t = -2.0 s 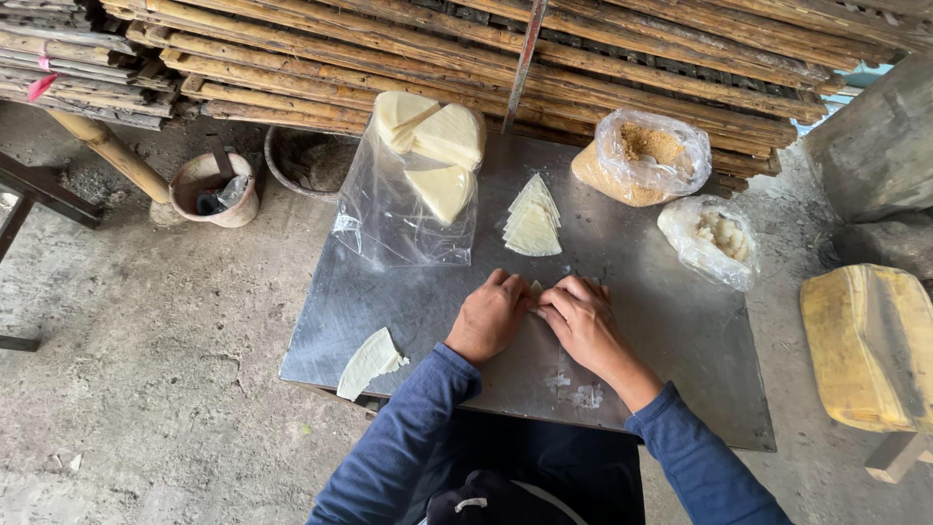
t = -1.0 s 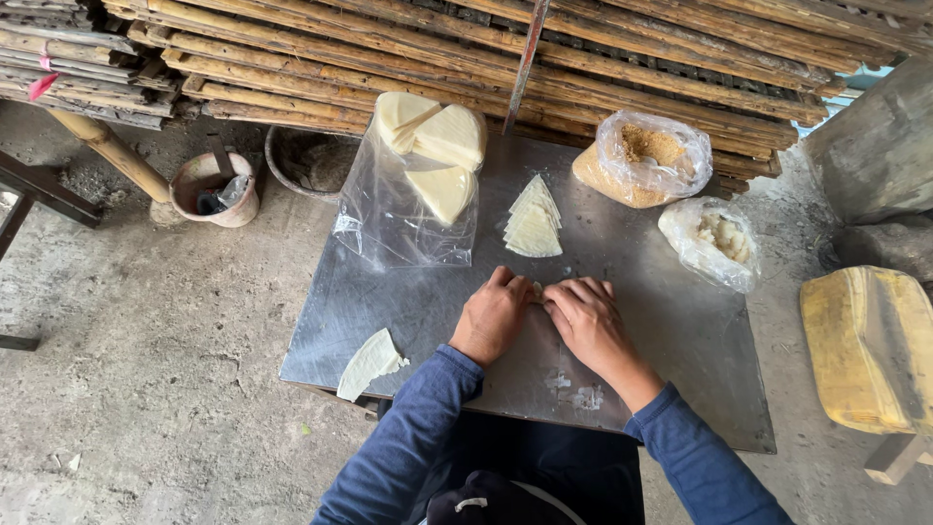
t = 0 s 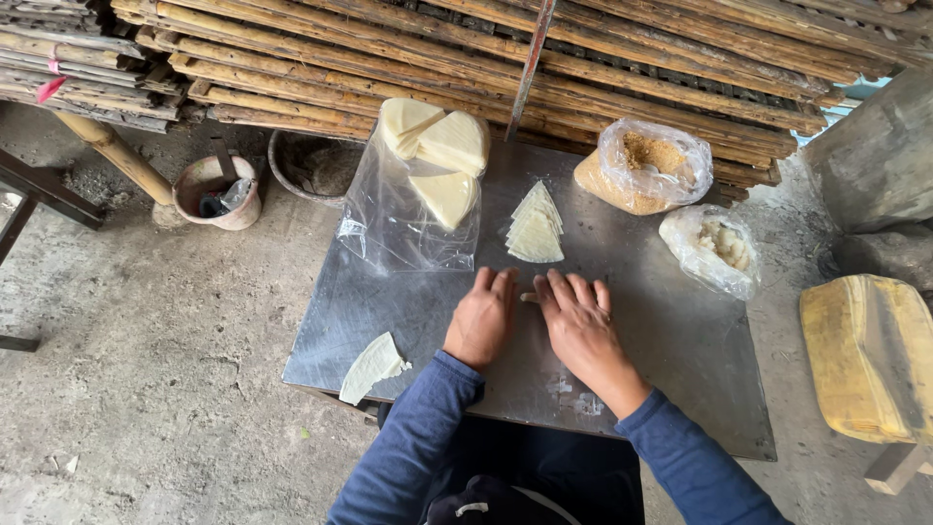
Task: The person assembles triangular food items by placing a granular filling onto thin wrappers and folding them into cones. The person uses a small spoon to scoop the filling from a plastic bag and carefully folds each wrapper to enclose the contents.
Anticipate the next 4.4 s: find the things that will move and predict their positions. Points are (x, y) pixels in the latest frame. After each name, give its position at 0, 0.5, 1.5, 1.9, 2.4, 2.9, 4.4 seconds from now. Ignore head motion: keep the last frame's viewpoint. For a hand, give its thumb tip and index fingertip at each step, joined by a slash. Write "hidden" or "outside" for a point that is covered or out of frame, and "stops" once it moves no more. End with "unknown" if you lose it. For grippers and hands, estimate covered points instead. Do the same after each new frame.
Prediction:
thin triangular pastry wrapper: (528, 298) (531, 309) (518, 519) hidden hidden hidden hidden
thin triangular pastry wrapper: hidden hidden hidden hidden hidden (537, 231) (539, 326)
left hand: (510, 292)/(512, 273) (505, 285)/(506, 264) (507, 281)/(509, 264) (512, 278)/(508, 268) (507, 257)/(504, 254) (524, 251)/(516, 249) (516, 328)/(509, 318)
right hand: (552, 309)/(542, 278) (558, 340)/(544, 302) (528, 512)/(524, 507) (528, 412)/(530, 400) (559, 364)/(548, 344) (543, 251)/(542, 245) (584, 288)/(587, 270)

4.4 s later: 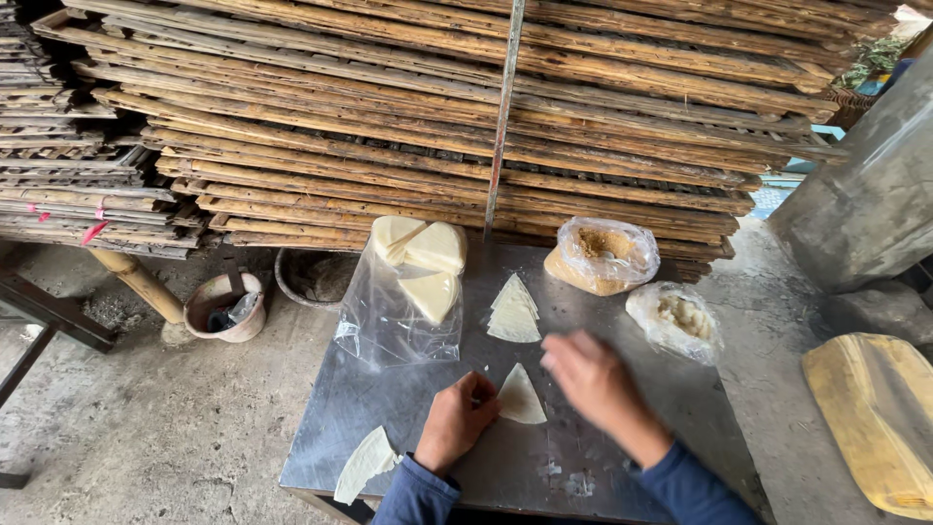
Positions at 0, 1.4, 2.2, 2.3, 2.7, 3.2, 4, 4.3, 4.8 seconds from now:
small white spoon: hidden (621, 251) (563, 354) (549, 377) (528, 400) (525, 399) (605, 253) stops
right hand: (551, 359)/(553, 342) (651, 261)/(648, 257) (607, 362)/(600, 356) (590, 383)/(582, 378) (567, 410)/(563, 402) (565, 425)/(559, 412) (594, 318)/(590, 299) (541, 422)/(539, 409) (537, 417)/(536, 410)

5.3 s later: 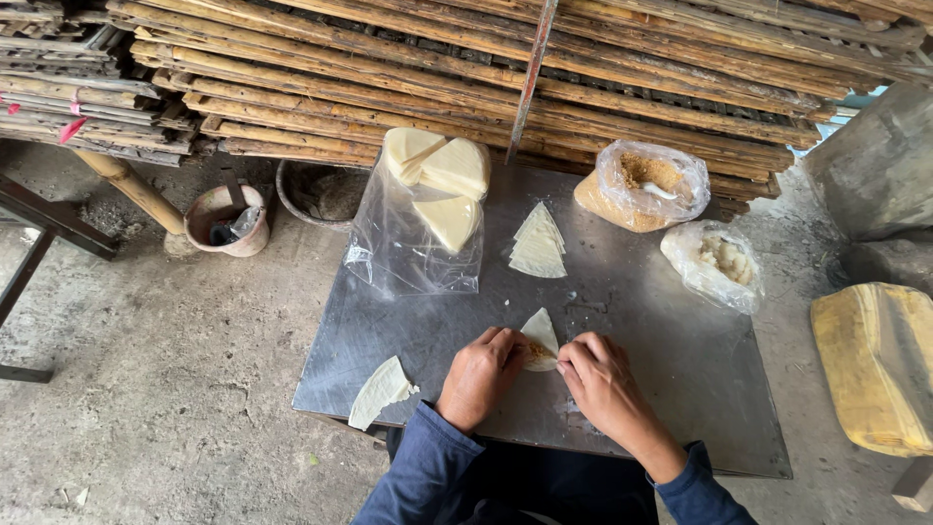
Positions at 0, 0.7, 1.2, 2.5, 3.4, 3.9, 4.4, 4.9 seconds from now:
left hand: (521, 355)/(522, 342) (527, 358)/(530, 348) (535, 367)/(535, 356) (539, 377)/(541, 355) (542, 361)/(542, 349) (538, 338)/(539, 329) (540, 351)/(539, 341) (542, 342)/(537, 332)
right hand: (560, 367)/(564, 360) (566, 365)/(559, 349) (570, 364)/(565, 357) (557, 375)/(553, 360) (560, 359)/(558, 352) (555, 350)/(553, 341) stops

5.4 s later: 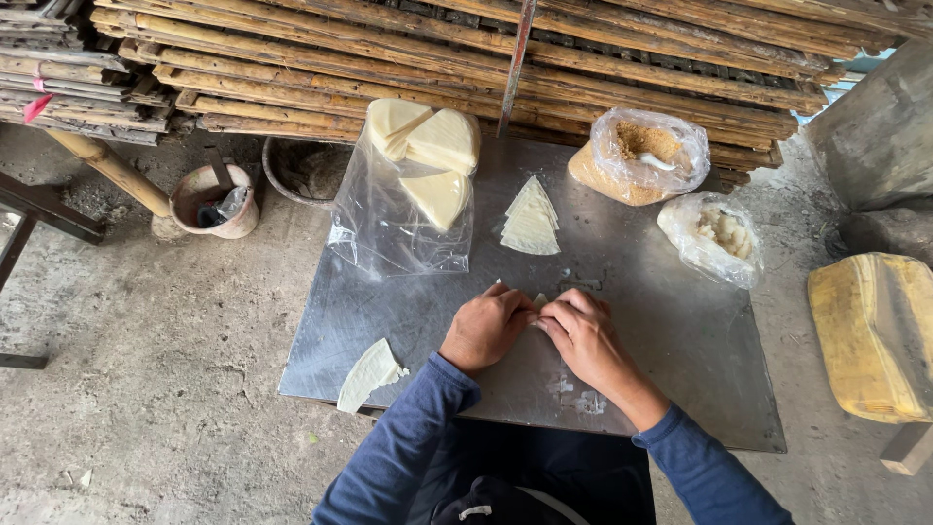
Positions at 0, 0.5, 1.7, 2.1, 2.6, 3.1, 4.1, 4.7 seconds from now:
thin triangular pastry wrapper: (536, 311) (537, 309) (543, 289) (549, 289) (535, 486) hidden hidden hidden
thin triangular pastry wrapper: hidden hidden hidden hidden hidden hidden (531, 216) (579, 255)
left hand: (534, 318)/(528, 310) (530, 309)/(527, 303) (526, 293)/(530, 275) (537, 292)/(534, 277) (515, 262)/(510, 258) (510, 255)/(496, 246) (507, 246)/(508, 237) (513, 250)/(510, 250)
right hand: (539, 321)/(543, 316) (543, 317)/(544, 310) (545, 306)/(542, 268) (548, 294)/(551, 278) (546, 486)/(536, 473) (539, 471)/(528, 447) (542, 233)/(539, 227) (587, 258)/(584, 249)

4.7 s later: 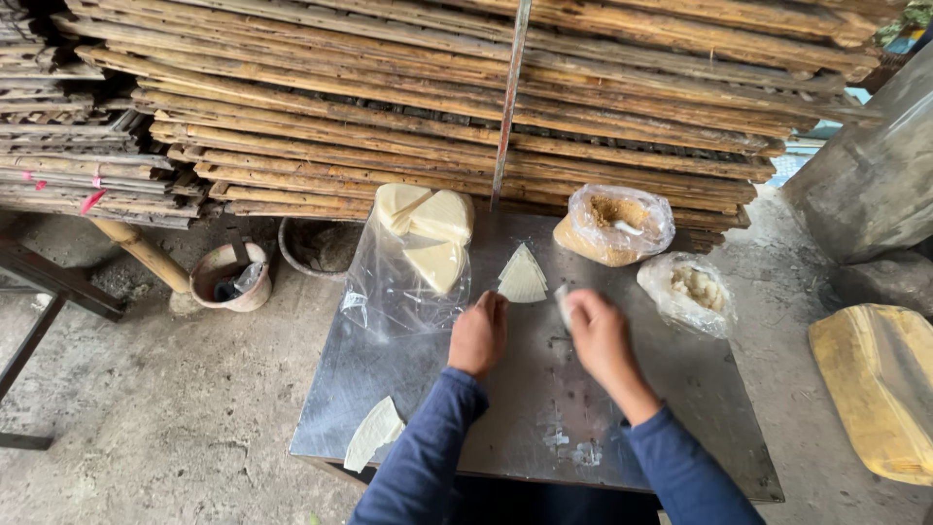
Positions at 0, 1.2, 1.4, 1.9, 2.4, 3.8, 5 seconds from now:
thin triangular pastry wrapper: (564, 305) (530, 361) stops
small white spoon: (627, 227) (627, 220) (629, 227) (629, 224) (550, 354) (621, 220) (622, 220)
left hand: (504, 303)/(502, 303) (513, 364)/(503, 353) (513, 366)/(502, 354) (511, 364)/(500, 352) (504, 362)/(497, 353) (508, 359)/(507, 350) (517, 372)/(520, 360)
right hand: (572, 307)/(569, 300) (641, 227)/(645, 226) (652, 229)/(652, 230) (665, 242)/(660, 242) (594, 356)/(587, 352) (633, 238)/(634, 212) (552, 365)/(545, 357)

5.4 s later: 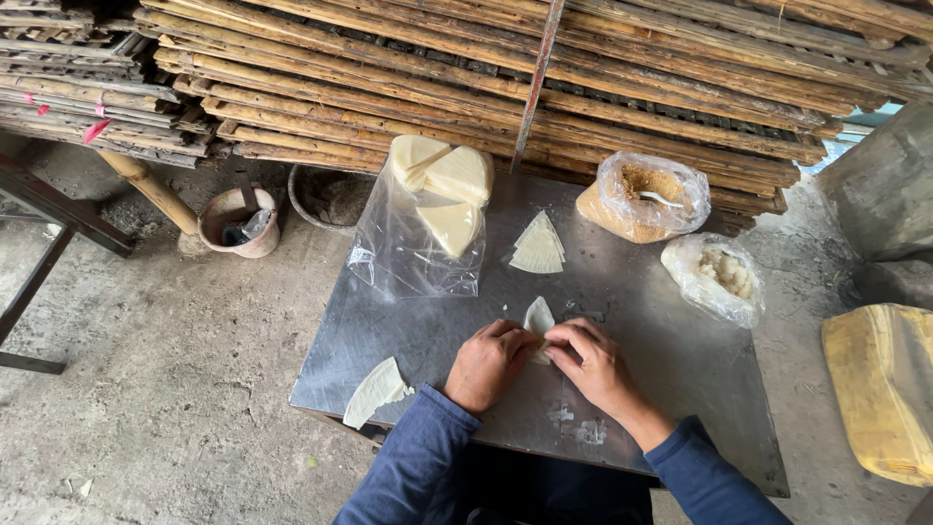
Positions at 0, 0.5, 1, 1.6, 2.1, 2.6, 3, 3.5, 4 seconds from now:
left hand: (528, 348)/(531, 338) (532, 353)/(531, 338) (526, 344)/(528, 333) (532, 329)/(531, 320) (532, 339)/(530, 332) (529, 328)/(527, 321) (530, 327)/(525, 318) (530, 319)/(526, 313) (528, 312)/(523, 308)
right hand: (549, 349)/(552, 335) (542, 363)/(541, 343) (546, 351)/(543, 336) (549, 332)/(548, 324) (541, 339)/(542, 333) (535, 336)/(539, 327) (539, 329)/(542, 325) (540, 325)/(541, 320) (543, 322)/(542, 313)

